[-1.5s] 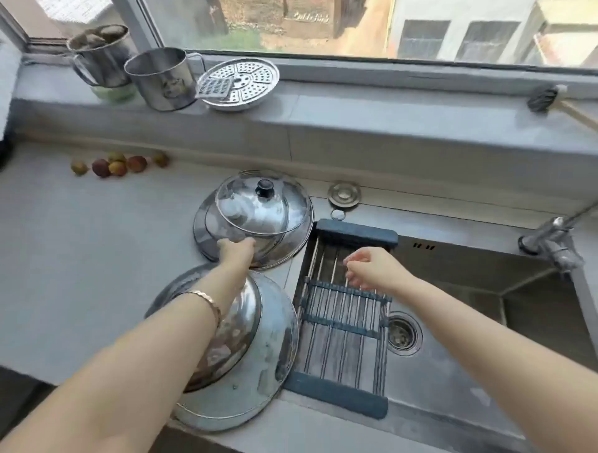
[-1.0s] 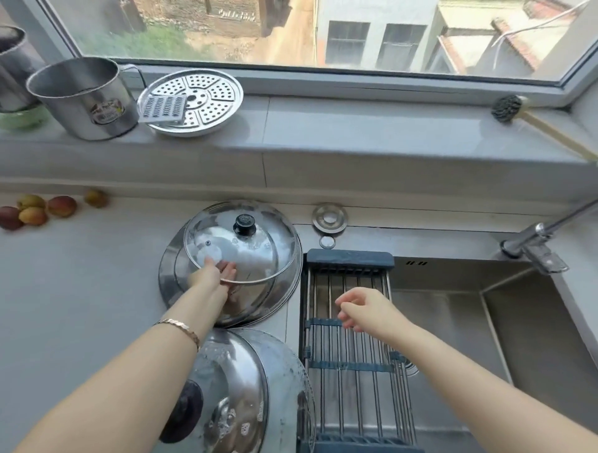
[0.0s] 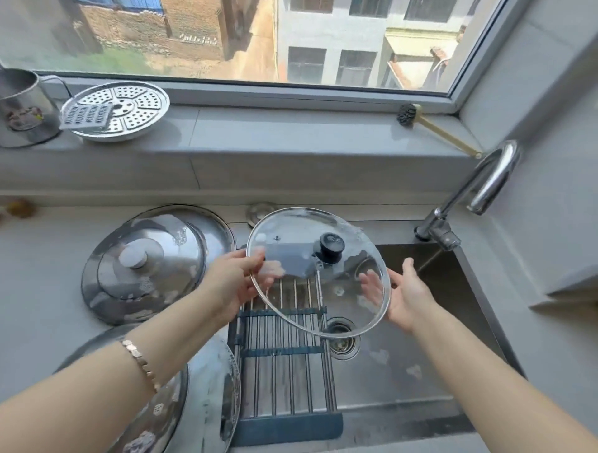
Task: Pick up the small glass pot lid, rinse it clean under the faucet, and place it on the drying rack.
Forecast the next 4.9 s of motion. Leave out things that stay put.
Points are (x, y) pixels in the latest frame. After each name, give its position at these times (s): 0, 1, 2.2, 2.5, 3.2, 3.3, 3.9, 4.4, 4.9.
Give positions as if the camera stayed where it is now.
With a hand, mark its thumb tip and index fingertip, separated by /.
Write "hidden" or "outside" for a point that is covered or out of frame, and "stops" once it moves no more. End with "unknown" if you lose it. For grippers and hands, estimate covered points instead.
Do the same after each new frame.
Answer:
small glass pot lid with black knob: (318, 271) (442, 279) (428, 283) (426, 288) (453, 307) (450, 303) (449, 284) (414, 257) (421, 261)
chrome faucet handle: (447, 238) (450, 236) (464, 238) stops
left hand: (265, 254)/(266, 256) (373, 253)/(391, 274) (360, 256)/(378, 278) (354, 262)/(374, 284) (387, 259)/(401, 290) (385, 256)/(403, 284) (394, 249)/(411, 277) (348, 240)/(369, 261) (354, 244)/(377, 265)
right hand: (404, 258)/(370, 267) (444, 246)/(437, 254) (431, 246)/(438, 265) (432, 277)/(420, 247) (412, 264)/(408, 231) (411, 280)/(391, 241) (407, 217)/(425, 222) (426, 272)/(432, 248) (423, 284)/(429, 251)

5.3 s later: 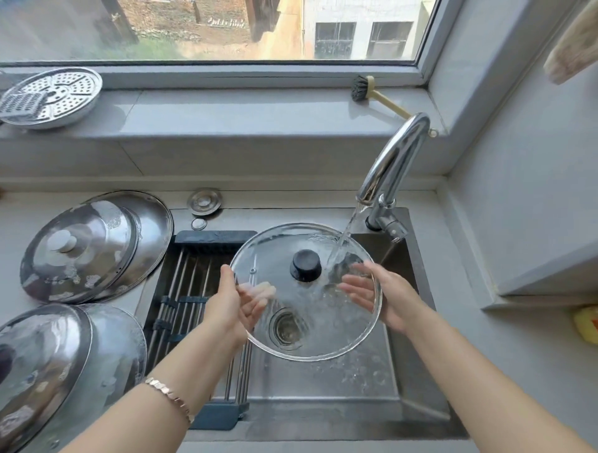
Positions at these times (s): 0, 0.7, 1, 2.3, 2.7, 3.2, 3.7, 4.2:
small glass pot lid with black knob: (306, 291) (335, 273) (321, 287) (266, 281) (283, 298) (315, 306) (317, 310) (311, 309)
left hand: (226, 263)/(249, 285) (311, 295)/(317, 270) (275, 270)/(285, 270) (250, 244)/(254, 248) (235, 267)/(240, 271) (261, 267)/(274, 275) stops
right hand: (361, 262)/(351, 270) (336, 257)/(334, 256) (321, 258)/(342, 235) (338, 326)/(332, 322) (290, 296)/(312, 268) (293, 280)/(308, 238) (297, 263)/(306, 232) (277, 272)/(283, 234)

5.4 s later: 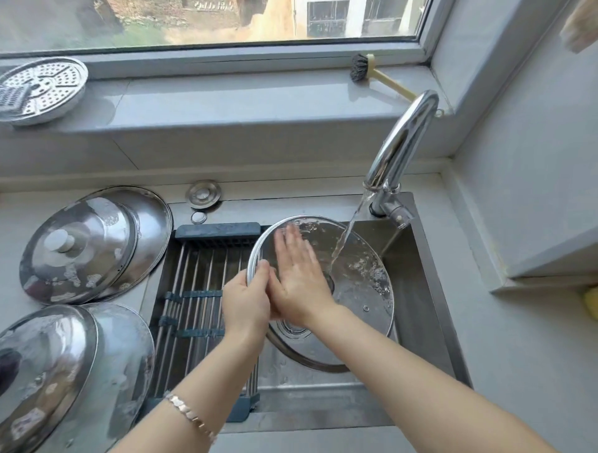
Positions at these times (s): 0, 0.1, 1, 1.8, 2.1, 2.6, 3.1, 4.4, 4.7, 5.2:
small glass pot lid with black knob: (321, 292) (314, 278) (309, 279) (317, 313) (326, 303) (302, 291) (313, 297) (309, 290) (290, 277) (284, 282)
left hand: (265, 262)/(277, 279) (256, 252)/(268, 265) (262, 254)/(267, 261) (265, 244)/(283, 264) (305, 224)/(320, 240) (226, 275)/(248, 283) (248, 261)/(246, 274) (268, 262)/(272, 266) (253, 251)/(262, 253) (269, 263)/(265, 271)
right hand: (263, 264)/(276, 226) (259, 298)/(255, 252) (330, 325)/(328, 314) (375, 300)/(359, 312) (363, 312)/(336, 321) (360, 254)/(353, 268) (369, 274)/(341, 299) (378, 273)/(376, 269) (381, 239)/(382, 234) (269, 337)/(269, 292)

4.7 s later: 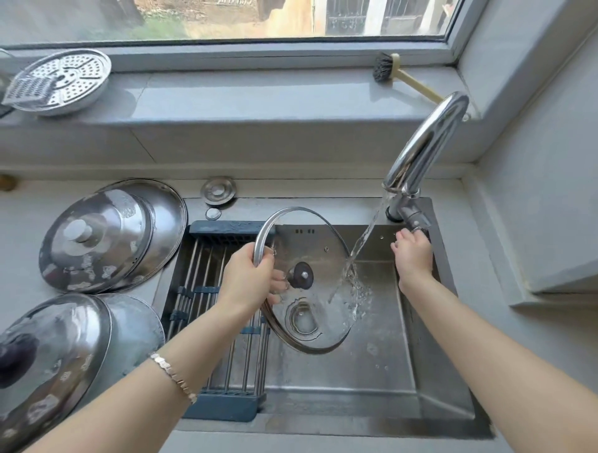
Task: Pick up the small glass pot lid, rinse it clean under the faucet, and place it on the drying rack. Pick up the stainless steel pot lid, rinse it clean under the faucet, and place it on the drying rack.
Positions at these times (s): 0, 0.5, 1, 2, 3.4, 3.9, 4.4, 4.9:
small glass pot lid with black knob: (305, 280) (299, 285) (331, 314) (257, 283) (233, 289) stops
domed stainless steel pot lid with glass center and dark knob: (32, 367) (32, 367) (32, 367) (32, 367) (31, 374) (208, 329) (340, 318) (338, 280)
left hand: (268, 252)/(277, 254) (285, 265)/(280, 273) (251, 303)/(256, 294) (152, 317)/(166, 310) (19, 350)/(18, 339) (205, 299)/(197, 292) (267, 256)/(291, 280) (303, 238)/(301, 261)
right hand: (398, 245)/(399, 240) (282, 342)/(283, 295) (374, 281)/(371, 281) (285, 265)/(287, 262) (196, 316)/(201, 315) (255, 283)/(246, 296) (402, 277)/(388, 293) (401, 213)/(397, 235)

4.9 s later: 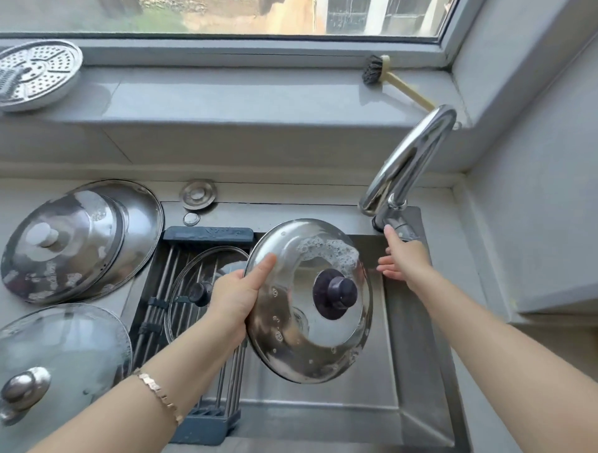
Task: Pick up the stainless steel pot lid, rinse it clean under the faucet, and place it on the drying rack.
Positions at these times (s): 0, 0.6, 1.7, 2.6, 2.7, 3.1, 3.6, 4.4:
domed stainless steel pot lid with glass center and dark knob: (313, 299) (325, 297) (317, 315) (322, 294) (323, 286) (332, 289) (325, 282) (291, 281)
left hand: (277, 254)/(274, 277) (298, 245)/(282, 261) (258, 250)/(271, 284) (265, 239)/(287, 270) (265, 232)/(297, 250) (267, 235)/(302, 247) (254, 236)/(293, 244) (212, 251)/(245, 256)
right hand: (385, 226)/(381, 248) (402, 244)/(392, 259) (314, 223)/(350, 216) (288, 240)/(302, 202) (268, 290)/(267, 248) (268, 278)/(262, 242) (268, 312)/(265, 270) (319, 289)/(354, 265)

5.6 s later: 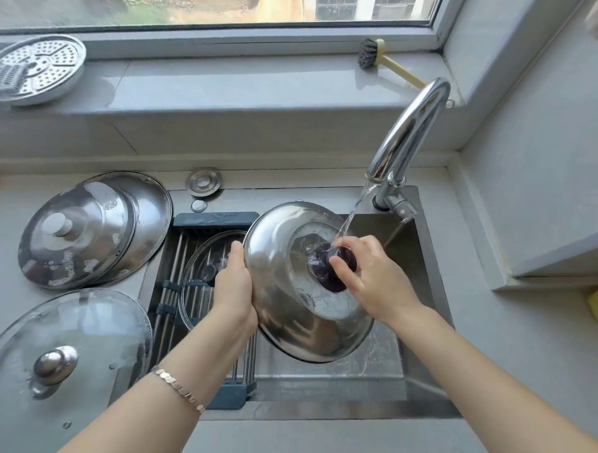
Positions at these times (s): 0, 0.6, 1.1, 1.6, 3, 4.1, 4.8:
domed stainless steel pot lid with glass center and dark knob: (311, 279) (294, 272) (322, 309) (397, 323) (340, 299) (300, 290) (342, 295)
left hand: (239, 238)/(265, 251) (220, 238)/(249, 249) (299, 238)/(302, 284) (339, 286)/(327, 289) (270, 261)/(301, 275) (252, 228)/(243, 264) (275, 243)/(286, 259)
right hand: (331, 254)/(330, 246) (306, 229)/(313, 248) (356, 234)/(358, 263) (468, 315)/(450, 328) (328, 285)/(333, 232) (317, 289)/(335, 262) (266, 286)/(269, 240)

